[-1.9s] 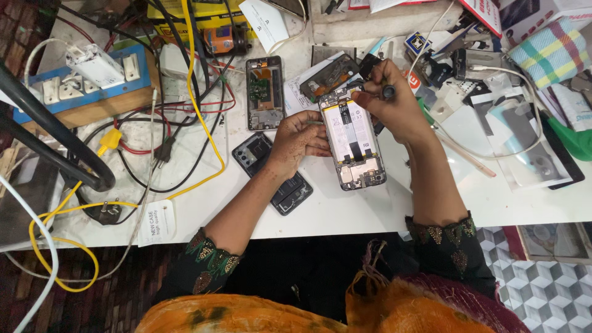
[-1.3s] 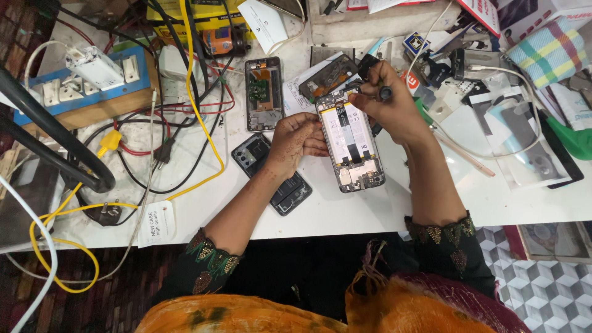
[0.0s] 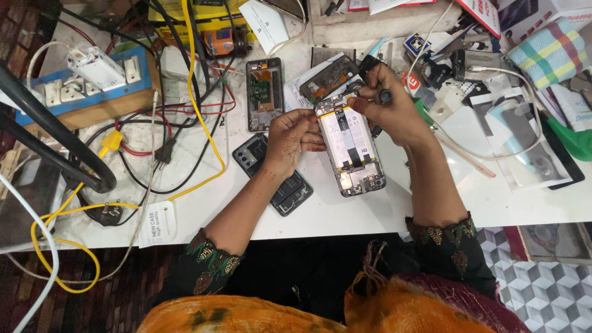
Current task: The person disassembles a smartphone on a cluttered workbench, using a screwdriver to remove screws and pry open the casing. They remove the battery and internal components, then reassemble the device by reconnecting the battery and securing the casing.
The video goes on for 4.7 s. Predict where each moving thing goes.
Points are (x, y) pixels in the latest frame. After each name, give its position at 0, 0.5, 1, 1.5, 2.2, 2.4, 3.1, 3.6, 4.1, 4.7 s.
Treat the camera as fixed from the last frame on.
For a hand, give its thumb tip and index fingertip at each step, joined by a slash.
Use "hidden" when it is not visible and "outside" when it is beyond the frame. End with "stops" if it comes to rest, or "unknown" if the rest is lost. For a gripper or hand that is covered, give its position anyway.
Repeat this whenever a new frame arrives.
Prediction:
left hand: (310, 117)/(318, 117) (308, 117)/(317, 108) (309, 118)/(319, 110) (316, 117)/(321, 110) (319, 123)/(322, 106) (319, 122)/(322, 107) (315, 120)/(320, 110) (312, 117)/(318, 113) (308, 119)/(315, 117) (312, 112)/(316, 102)
right hand: (350, 104)/(370, 91) (351, 106)/(369, 92) (352, 107)/(369, 90) (353, 107)/(370, 89) (357, 103)/(374, 86) (357, 104)/(373, 86) (352, 106)/(370, 89) (351, 107)/(368, 90) (346, 113)/(364, 96) (363, 107)/(370, 82)

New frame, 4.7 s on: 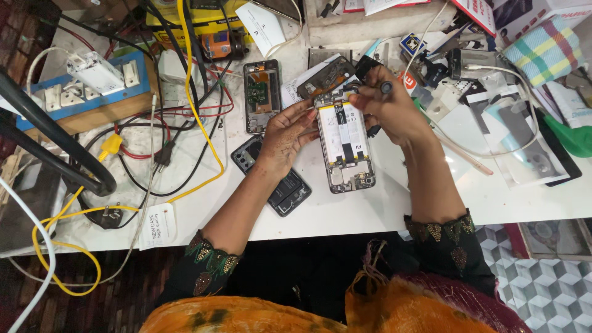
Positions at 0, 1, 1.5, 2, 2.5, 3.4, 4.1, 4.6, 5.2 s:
opened smartphone with white battery: (344, 142) (343, 164) (344, 164) (343, 162) (338, 147) (313, 117) (311, 94) (340, 160) (329, 136)
green and black screwdriver: (386, 88) (376, 94) (373, 96) (376, 95) (406, 76) (367, 93) (372, 84) (356, 103) (387, 81)
phone motherboard with metal shields: (351, 177) (328, 195) (329, 196) (328, 194) (330, 181) (322, 148) (343, 112) (348, 132) (328, 103)
left hand: (311, 113)/(315, 103) (340, 145)/(351, 140) (342, 146)/(352, 140) (340, 145)/(350, 140) (330, 130)/(339, 124) (299, 105)/(305, 95) (256, 91)/(300, 84) (339, 145)/(346, 155) (337, 137)/(333, 122)
right hand: (362, 107)/(368, 82) (355, 115)/(362, 94) (356, 117)/(361, 92) (351, 118)/(359, 92) (381, 75)/(382, 75) (352, 102)/(358, 89) (350, 95)/(365, 79) (331, 124)/(341, 105) (369, 86)/(381, 72)

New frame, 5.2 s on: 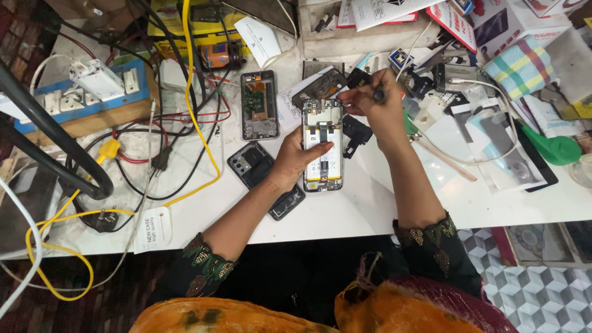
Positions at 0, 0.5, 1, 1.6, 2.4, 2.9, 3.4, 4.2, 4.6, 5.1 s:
green and black screwdriver: (378, 93) (376, 98) (376, 98) (401, 86) (379, 82) (382, 81) (380, 85) (385, 80) stops
phone motherboard with metal shields: (322, 114) (321, 115) (323, 118) (328, 122) (324, 120) (327, 123) (329, 125) (323, 119) (325, 122) (327, 122)
left hand: (330, 147)/(327, 132) (331, 148)/(319, 119) (333, 150)/(321, 121) (335, 156)/(324, 123) (322, 135)/(320, 124) (324, 138)/(323, 126) (329, 138)/(324, 128) (325, 135)/(312, 100) (328, 139)/(312, 102) (330, 139)/(314, 100)
right hand: (361, 98)/(373, 85) (360, 102)/(373, 87) (358, 102)/(373, 86) (397, 68)/(378, 57) (381, 73)/(382, 74) (380, 74)/(381, 75) (381, 72)/(377, 77) (391, 69)/(384, 74) (387, 73)/(386, 72) (385, 72)/(384, 72)

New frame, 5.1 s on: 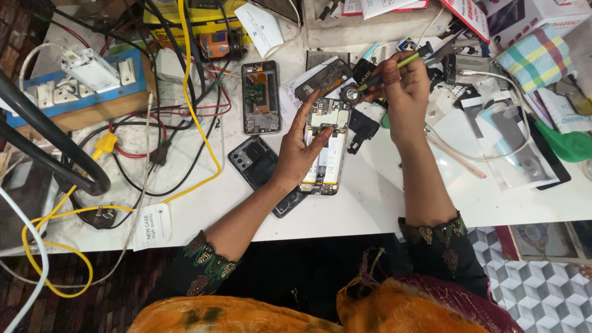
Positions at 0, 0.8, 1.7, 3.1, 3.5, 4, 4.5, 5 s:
opened smartphone with white battery: (326, 147) (325, 147) (325, 147) (320, 144) (319, 143) (317, 142) (314, 138) (311, 136)
green and black screwdriver: (392, 70) (390, 71) (387, 73) (370, 86) (372, 86) (374, 84) stops
phone motherboard with metal shields: (329, 114) (330, 114) (331, 116) (321, 109) (321, 107) (323, 103) (323, 100) (326, 98)
left hand: (332, 132)/(316, 91) (332, 133)/(314, 92) (333, 133)/(314, 91) (324, 124)/(312, 103) (323, 123)/(311, 100) (322, 120)/(308, 97) (314, 118)/(300, 94) (307, 117)/(294, 93)
right hand: (390, 62)/(389, 62) (388, 64)/(387, 66) (387, 64)/(383, 66) (338, 101)/(357, 85) (342, 99)/(361, 84) (342, 94)/(363, 79) (343, 92)/(368, 78) (343, 89)/(367, 77)

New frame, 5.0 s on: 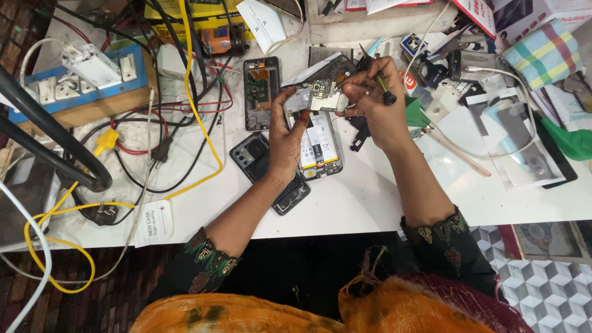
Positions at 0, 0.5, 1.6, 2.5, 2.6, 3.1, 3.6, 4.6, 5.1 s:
green and black screwdriver: (380, 80) (382, 81) (365, 96) (352, 105) (357, 101) (374, 89) (332, 110) (378, 78) (361, 85)
phone motherboard with metal shields: (328, 95) (330, 93) (327, 97) (327, 111) (335, 114) stops
left hand: (309, 114)/(296, 90) (307, 115)/(294, 91) (297, 118)/(281, 95) (304, 121)/(282, 90) (305, 118)/(279, 87) (283, 106)/(294, 103) (281, 107)/(292, 99) (319, 122)/(298, 88) (316, 121)/(287, 92)
right hand: (346, 86)/(370, 73) (349, 84)/(371, 73) (344, 104)/(359, 88) (341, 105)/(352, 92) (345, 97)/(357, 88) (361, 70)/(343, 66) (329, 119)/(318, 103) (389, 66)/(359, 55) (350, 79)/(346, 88)

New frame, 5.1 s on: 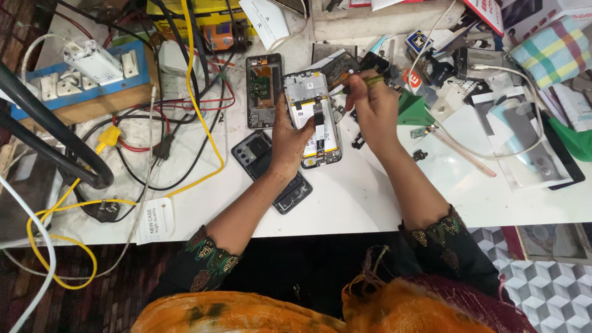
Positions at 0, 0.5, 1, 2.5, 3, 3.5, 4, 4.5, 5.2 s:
green and black screwdriver: (364, 82) (363, 86) (354, 95) (365, 89) (356, 94) (364, 78) (362, 86) (367, 97) (366, 100)
left hand: (319, 118)/(290, 89) (318, 116)/(293, 87) (316, 121)/(292, 90) (325, 119)/(299, 87) (326, 119)/(296, 87) (323, 121)/(296, 87) (314, 107)/(296, 87) (306, 104)/(295, 90) (311, 105)/(292, 86)
right hand: (353, 77)/(349, 85) (348, 82)/(346, 89) (335, 95)/(340, 93) (351, 87)/(348, 89) (339, 96)/(344, 94) (363, 69)/(348, 91) (349, 79)/(345, 90) (344, 91)/(344, 86) (336, 93)/(345, 100)

